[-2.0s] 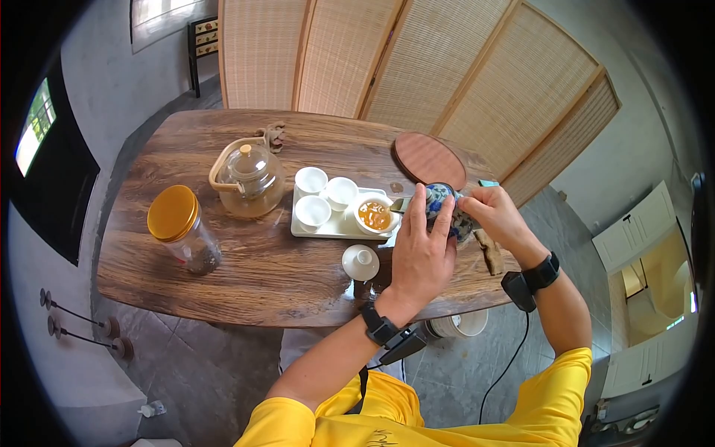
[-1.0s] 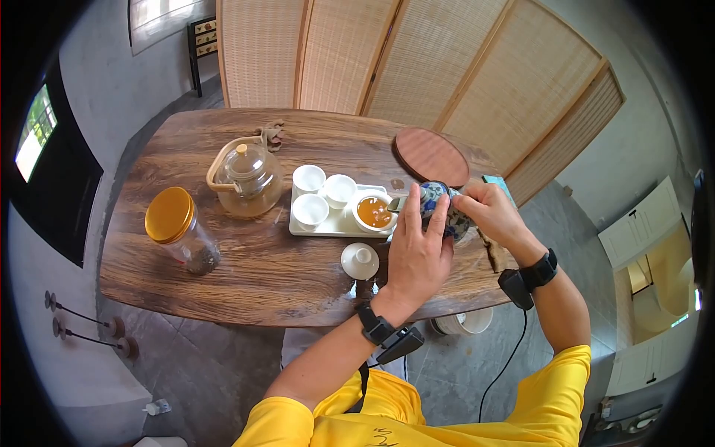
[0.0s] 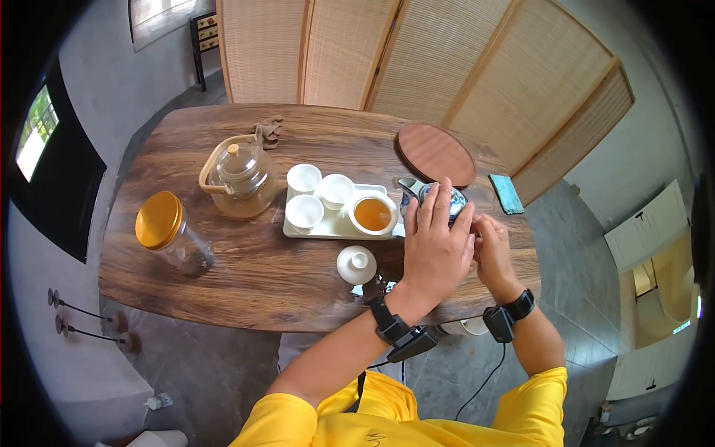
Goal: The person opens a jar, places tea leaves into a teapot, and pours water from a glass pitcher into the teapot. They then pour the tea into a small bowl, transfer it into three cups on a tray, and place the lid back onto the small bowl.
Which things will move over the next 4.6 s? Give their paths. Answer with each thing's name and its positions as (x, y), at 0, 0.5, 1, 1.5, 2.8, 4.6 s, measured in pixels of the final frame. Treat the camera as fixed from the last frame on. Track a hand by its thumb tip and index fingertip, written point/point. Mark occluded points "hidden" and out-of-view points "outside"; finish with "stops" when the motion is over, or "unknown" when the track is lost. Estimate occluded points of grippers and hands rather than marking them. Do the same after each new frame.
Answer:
white gaiwan lid with knob: (356, 264) (356, 264) (356, 264) (356, 264) (367, 252) (373, 212)
left hand: (470, 238)/(468, 204) (481, 245)/(475, 223) (472, 249)/(467, 228) (443, 282)/(452, 264) (300, 290)/(300, 285) (304, 288)/(303, 283)
right hand: (475, 216)/(470, 229) (466, 236)/(456, 239) (451, 246)/(446, 235) (451, 258)/(452, 253) (372, 257)/(373, 237) (374, 212)/(379, 202)

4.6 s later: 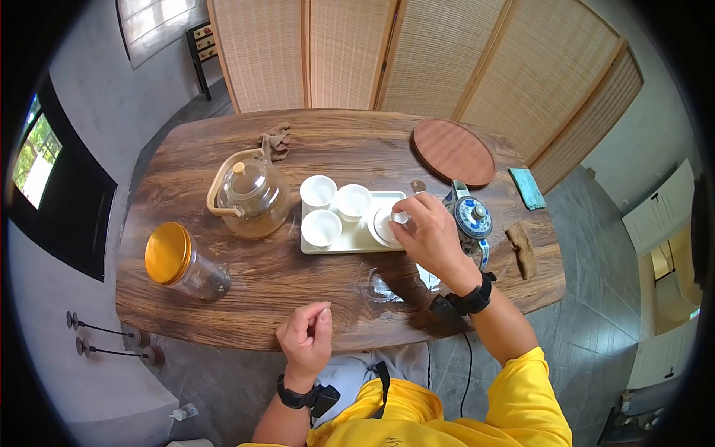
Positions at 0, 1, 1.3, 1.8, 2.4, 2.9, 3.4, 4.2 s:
small white tea bowl (gaiwan): (387, 228) (390, 227) (392, 228) (389, 223) (399, 207) (383, 190) (368, 184) (356, 183)
white gaiwan lid with knob: (393, 223) (393, 224) (394, 222) (391, 218) (402, 203) (388, 186) (376, 179) (365, 178)
left hand: (326, 310)/(324, 305) (327, 310)/(325, 304) (370, 296)/(368, 274) (411, 259)/(406, 229) (436, 247)/(419, 210) (444, 231)/(407, 190) (432, 214)/(389, 176) (420, 206)/(373, 170)
right hand: (394, 224)/(399, 213) (383, 246)/(401, 217) (383, 245)/(400, 215) (393, 243)/(399, 214) (407, 224)/(412, 195) (396, 203)/(398, 176) (385, 194)/(381, 167) (378, 195)/(370, 168)

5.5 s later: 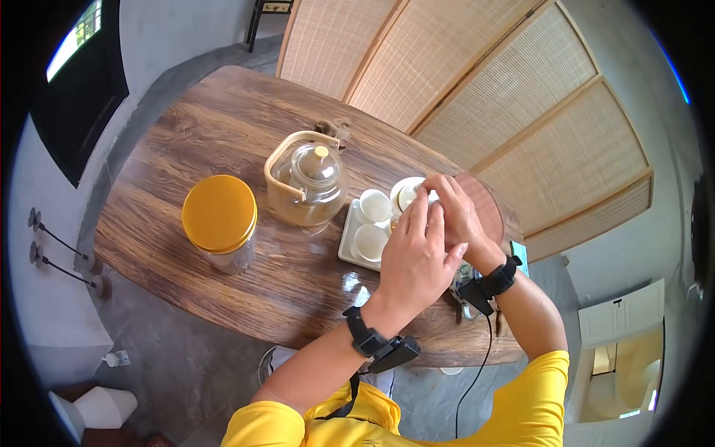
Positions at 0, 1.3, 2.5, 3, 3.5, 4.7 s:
small white tea bowl (gaiwan): (410, 199) (394, 195) (398, 226) (394, 222) (391, 223) (425, 227)
white gaiwan lid with knob: (413, 197) (398, 191) (401, 222) (397, 219) (393, 218) (429, 224)
left hand: (459, 245)/(438, 201) (448, 228)/(417, 185) (443, 290)/(409, 234) (438, 294)/(401, 242) (431, 294)/(394, 245) (452, 294)/(451, 247)
right hand: (418, 214)/(423, 186) (406, 205)/(406, 180) (405, 244)/(397, 221) (401, 244)/(393, 227) (395, 246)/(386, 232) (430, 244)/(435, 220)

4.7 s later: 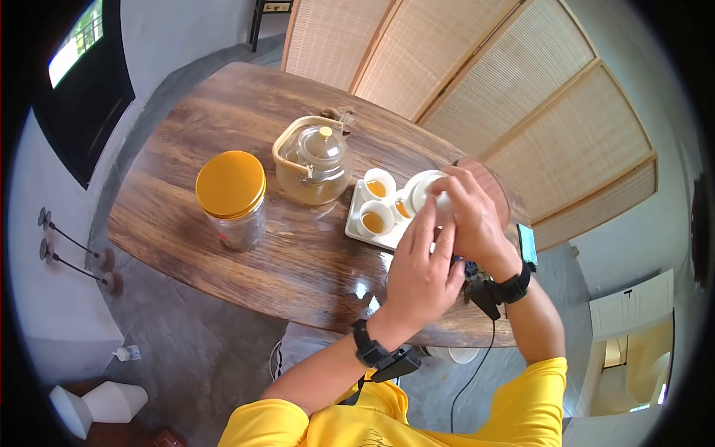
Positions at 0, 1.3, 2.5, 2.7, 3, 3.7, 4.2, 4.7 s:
small white tea bowl (gaiwan): (426, 197) (440, 240) stops
white gaiwan lid with knob: (430, 194) (436, 237) stops
left hand: (456, 263)/(451, 214) (416, 310)/(424, 296) (414, 310)/(423, 298) (414, 310)/(422, 298) (415, 310)/(423, 298) (415, 310)/(423, 299) (414, 312)/(423, 282) (417, 313)/(425, 299)
right hand: (433, 215)/(436, 191) (424, 251)/(448, 235) (447, 235)/(454, 232) (440, 238)/(446, 236) (439, 239)/(446, 236) (439, 241)/(447, 236) (450, 283)/(457, 278) (432, 311)/(434, 311)

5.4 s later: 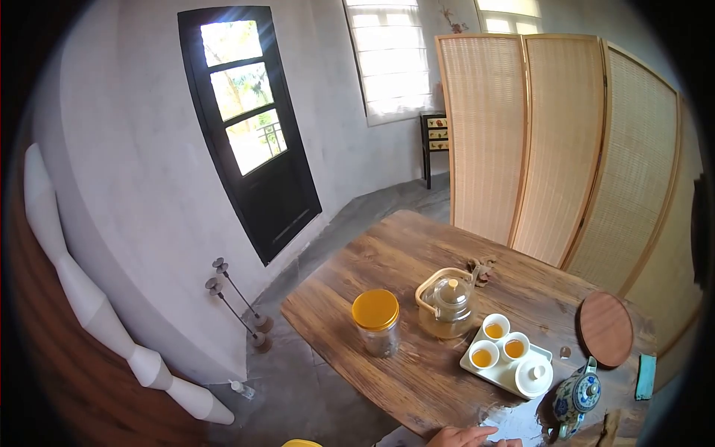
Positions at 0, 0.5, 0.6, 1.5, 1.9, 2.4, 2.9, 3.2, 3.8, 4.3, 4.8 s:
left hand: (482, 438)/(492, 430) (487, 444)/(489, 440) (488, 444)/(491, 439) (488, 445)/(494, 436) outside/(493, 438) outside/(491, 441) outside/(493, 442) outside/(496, 439) (491, 446)/(495, 436) (491, 439)/(496, 431) (488, 439)/(497, 431)

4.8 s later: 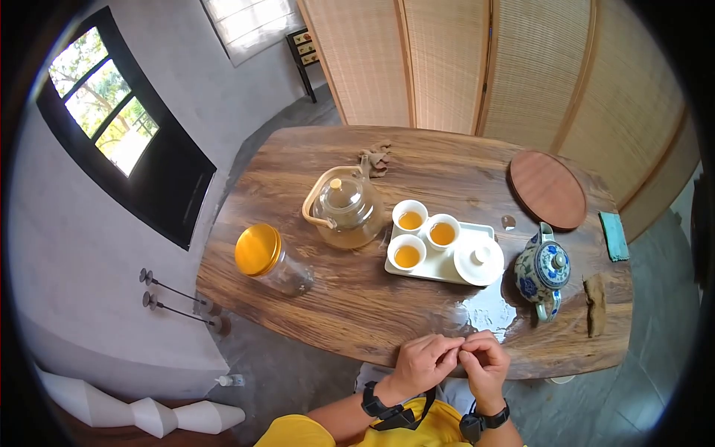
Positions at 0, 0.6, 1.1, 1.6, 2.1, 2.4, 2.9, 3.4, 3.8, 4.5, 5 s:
left hand: (456, 349)/(460, 338) (456, 346)/(458, 338) (456, 351)/(459, 339) (458, 350)/(463, 335) (456, 351)/(460, 335) (456, 351)/(461, 335) (456, 351)/(461, 336) (456, 350)/(462, 334) (455, 350)/(460, 336) (433, 342)/(438, 327) (362, 271)/(363, 260)
right hand: (459, 354)/(464, 349) (463, 356)/(464, 349) (464, 355)/(463, 350) (460, 350)/(460, 346) (456, 351)/(457, 347) (455, 351)/(456, 347) (456, 350)/(457, 347) (456, 349)/(457, 347) (455, 349)/(456, 347) (435, 338)/(441, 335) (441, 253)/(446, 226)

